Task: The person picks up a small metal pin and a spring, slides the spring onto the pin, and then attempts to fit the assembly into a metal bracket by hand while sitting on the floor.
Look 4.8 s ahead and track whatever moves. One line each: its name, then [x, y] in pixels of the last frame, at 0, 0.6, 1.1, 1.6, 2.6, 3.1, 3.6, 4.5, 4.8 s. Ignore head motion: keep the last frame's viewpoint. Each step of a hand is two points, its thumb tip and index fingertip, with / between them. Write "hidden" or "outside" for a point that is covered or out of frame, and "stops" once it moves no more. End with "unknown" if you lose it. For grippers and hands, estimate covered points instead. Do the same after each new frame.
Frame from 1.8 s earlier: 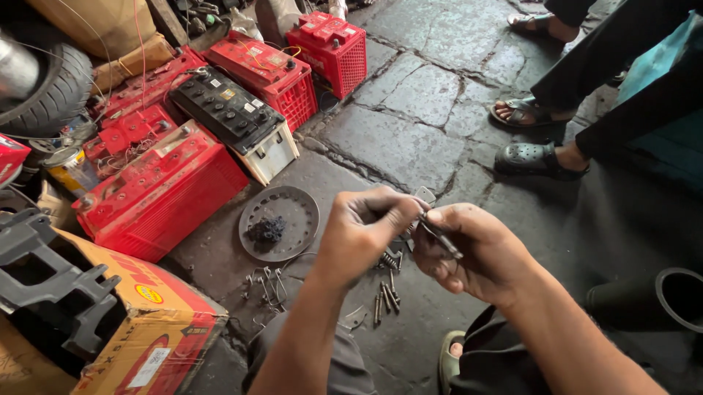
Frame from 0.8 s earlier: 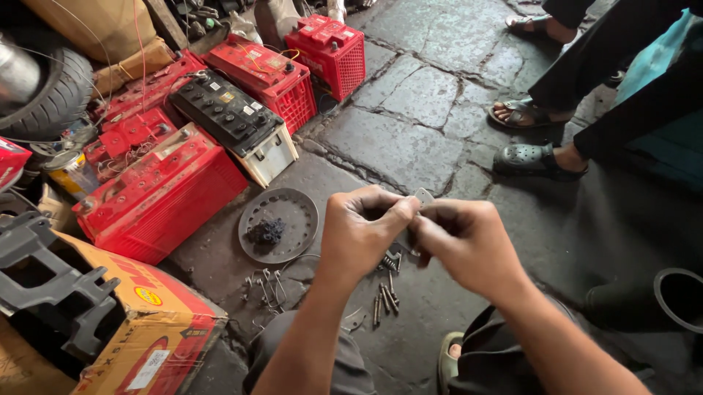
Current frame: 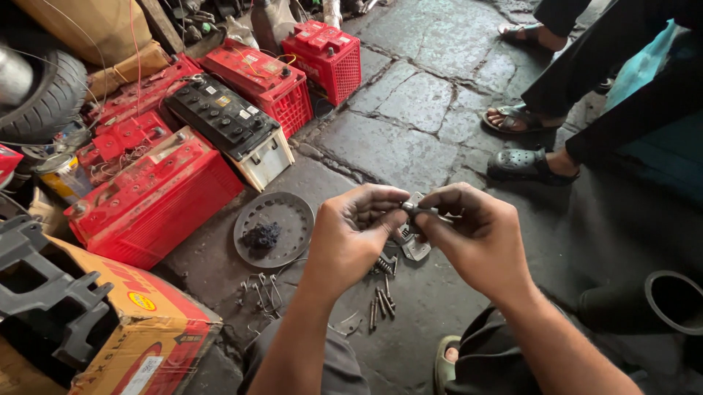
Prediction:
small dark piece of sandpaper: [418, 217] [423, 216] [422, 224] [418, 231] [418, 225] [415, 219] [426, 223] [423, 235] [427, 241]
left hand: [403, 213]/[407, 197] [405, 214]/[408, 203] [406, 218]/[411, 200] [404, 218]/[409, 200] [408, 214]/[407, 208] [406, 205]/[402, 209] [413, 212]/[404, 211] [411, 220]/[407, 209] [412, 228]/[416, 209]
right hand: [424, 221]/[424, 206] [421, 220]/[419, 208] [418, 224]/[421, 219] [419, 220]/[419, 220] [420, 219]/[415, 216] [420, 214]/[416, 205] [424, 216]/[421, 203] [425, 224]/[422, 219] [427, 225]/[431, 227]

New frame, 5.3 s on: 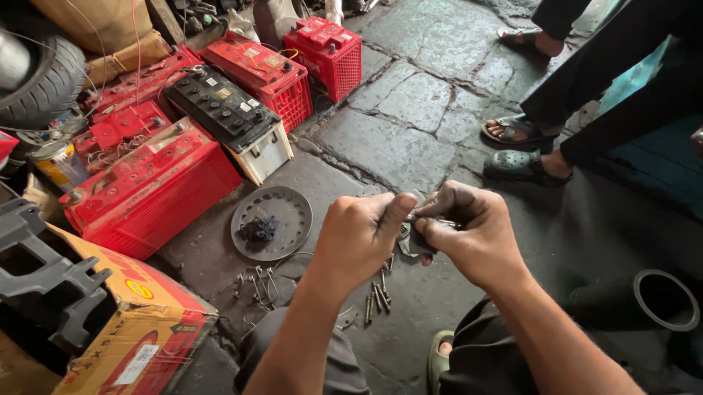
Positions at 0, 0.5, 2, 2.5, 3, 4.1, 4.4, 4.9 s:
silver metal pin: [431, 219] [432, 218] [421, 210] [415, 212] [417, 206] [414, 209] [411, 209] [403, 211]
small dark piece of sandpaper: [421, 238] [422, 236] [429, 232] stops
left hand: [412, 202]/[395, 215] [405, 211]/[414, 184] [409, 198]/[415, 172] [401, 201]/[411, 183] [400, 194]/[395, 162] [396, 194]/[397, 166] [391, 194]/[398, 171] [386, 192]/[394, 174]
right hand: [419, 222]/[425, 224] [419, 221]/[424, 222] [425, 214]/[430, 214] [424, 214]/[428, 215] [430, 210]/[433, 209] [427, 213]/[431, 214] stops

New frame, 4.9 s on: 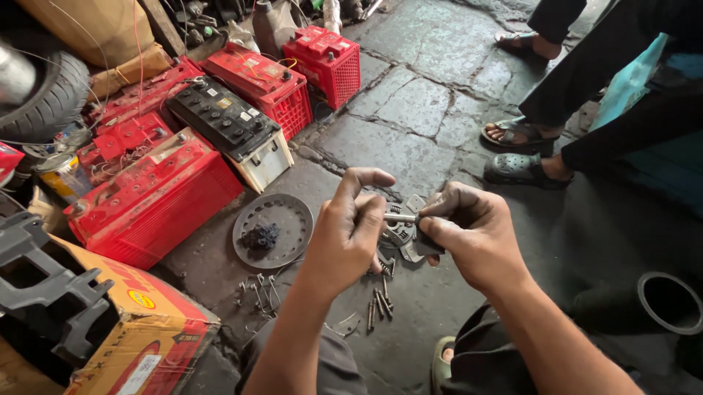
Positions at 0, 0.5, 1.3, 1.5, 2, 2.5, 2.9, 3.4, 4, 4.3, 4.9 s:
silver metal pin: [400, 217] [398, 211] [403, 210] [407, 206] [406, 207] [391, 206] [393, 201] [394, 205] [392, 201] [399, 207] [411, 219]
small dark piece of sandpaper: [427, 239] [432, 235] [436, 235] [440, 232] [439, 232] [409, 227] [436, 207] [407, 232] [403, 227] [413, 232] [408, 239]
left hand: [382, 199]/[391, 182] [380, 195]/[390, 186] [389, 193]/[377, 210] [390, 196]/[380, 195] [394, 208]/[394, 197] [377, 190]/[378, 193] [372, 184]/[376, 187] [377, 186]/[379, 188] [376, 185]/[378, 176] [405, 216]/[412, 206] [407, 208]/[407, 203]
right hand: [422, 220]/[426, 221] [427, 216]/[431, 217] [433, 217]/[435, 215] [437, 212]/[441, 211] [436, 214]/[440, 212] [410, 229]/[413, 214] [439, 194]/[426, 193] [424, 216]/[406, 211] [405, 221]/[407, 211] [412, 225]/[404, 223] [417, 226]/[421, 247]

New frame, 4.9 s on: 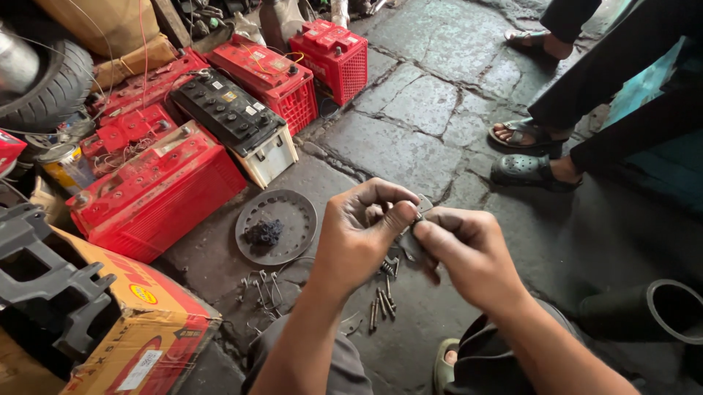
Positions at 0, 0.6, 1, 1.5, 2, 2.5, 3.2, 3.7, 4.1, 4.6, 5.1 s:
silver metal pin: [417, 217] [416, 227] [407, 208] [422, 221] [406, 211] [407, 202] [412, 221] [415, 219] [406, 219] stops
small dark piece of sandpaper: [414, 238] [443, 243] [412, 228] [425, 240] [433, 240] [420, 225] [444, 245] [431, 246] [411, 237] [409, 230] [409, 230]
left hand: [414, 206]/[413, 202] [404, 219]/[414, 217] [399, 195]/[403, 192] [417, 215]/[426, 213] [391, 192]/[403, 195] [395, 188]/[400, 188] [391, 196]/[402, 201] [396, 205]/[397, 200] [400, 209]/[400, 199] [397, 201]/[397, 192] [400, 199]/[402, 195]
right hand: [423, 225]/[427, 246] [436, 225]/[445, 263] [412, 234]/[422, 235] [431, 223]/[435, 253] [431, 221]/[437, 257] [421, 222]/[434, 232] [443, 220]/[441, 260] [457, 218]/[446, 263] [426, 231]/[411, 239] [410, 232]/[407, 226] [416, 223]/[403, 229]

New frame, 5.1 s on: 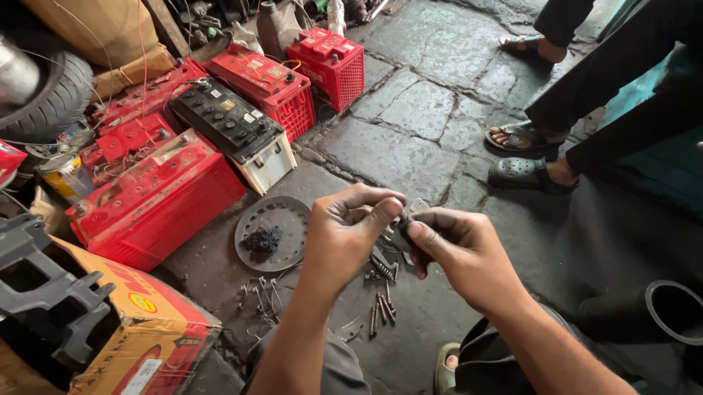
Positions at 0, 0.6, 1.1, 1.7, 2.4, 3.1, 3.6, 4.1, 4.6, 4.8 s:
silver metal pin: [402, 217] [404, 219] [409, 230] [418, 223] [416, 218] stops
small dark piece of sandpaper: [406, 234] [409, 243] [417, 241] [419, 226] [419, 230] [415, 238] [413, 239] stops
left hand: [398, 203]/[399, 199] [397, 203]/[402, 201] [399, 214]/[407, 214] [406, 204]/[406, 206] [407, 202]/[397, 212] [415, 213]/[415, 190] [415, 213]/[412, 176] [408, 217]/[412, 179] [414, 217]/[418, 180] [414, 215]/[413, 182]
right hand: [413, 227]/[400, 232] [418, 229]/[408, 242] [413, 245]/[415, 237] [421, 239]/[424, 223] [423, 236]/[424, 221] [425, 234]/[422, 238] [427, 235]/[417, 239] [426, 236]/[413, 237] [427, 228]/[416, 241] [426, 228]/[415, 239]

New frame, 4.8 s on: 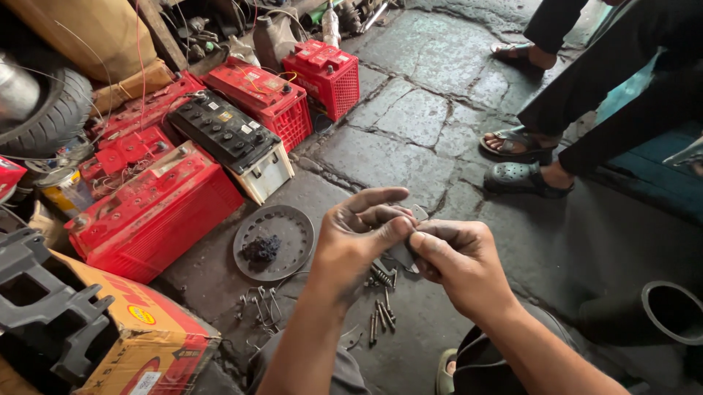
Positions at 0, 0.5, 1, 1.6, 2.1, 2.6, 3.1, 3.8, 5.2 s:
silver metal pin: [409, 226] [408, 225] [407, 224] [405, 224] [402, 224] [396, 221] [391, 224] [369, 208] [393, 217]
small dark piece of sandpaper: [405, 249] [410, 241] [412, 235] [411, 247] [428, 245] [421, 241] [409, 243] [412, 242] [428, 240]
left hand: [408, 224]/[407, 192] [408, 216]/[414, 207] [398, 208]/[400, 218] [405, 219]/[411, 212] [388, 209]/[398, 206] [374, 198]/[382, 197] [377, 201]/[381, 203] [336, 192]/[347, 186] [367, 199]/[376, 193]
right hand: [421, 237]/[411, 248] [422, 224]/[418, 248] [407, 239]/[406, 236] [422, 231]/[422, 248] [425, 238]/[421, 252] [409, 244]/[416, 242] [401, 247]/[406, 257] [432, 227]/[409, 239] [425, 231]/[421, 214]

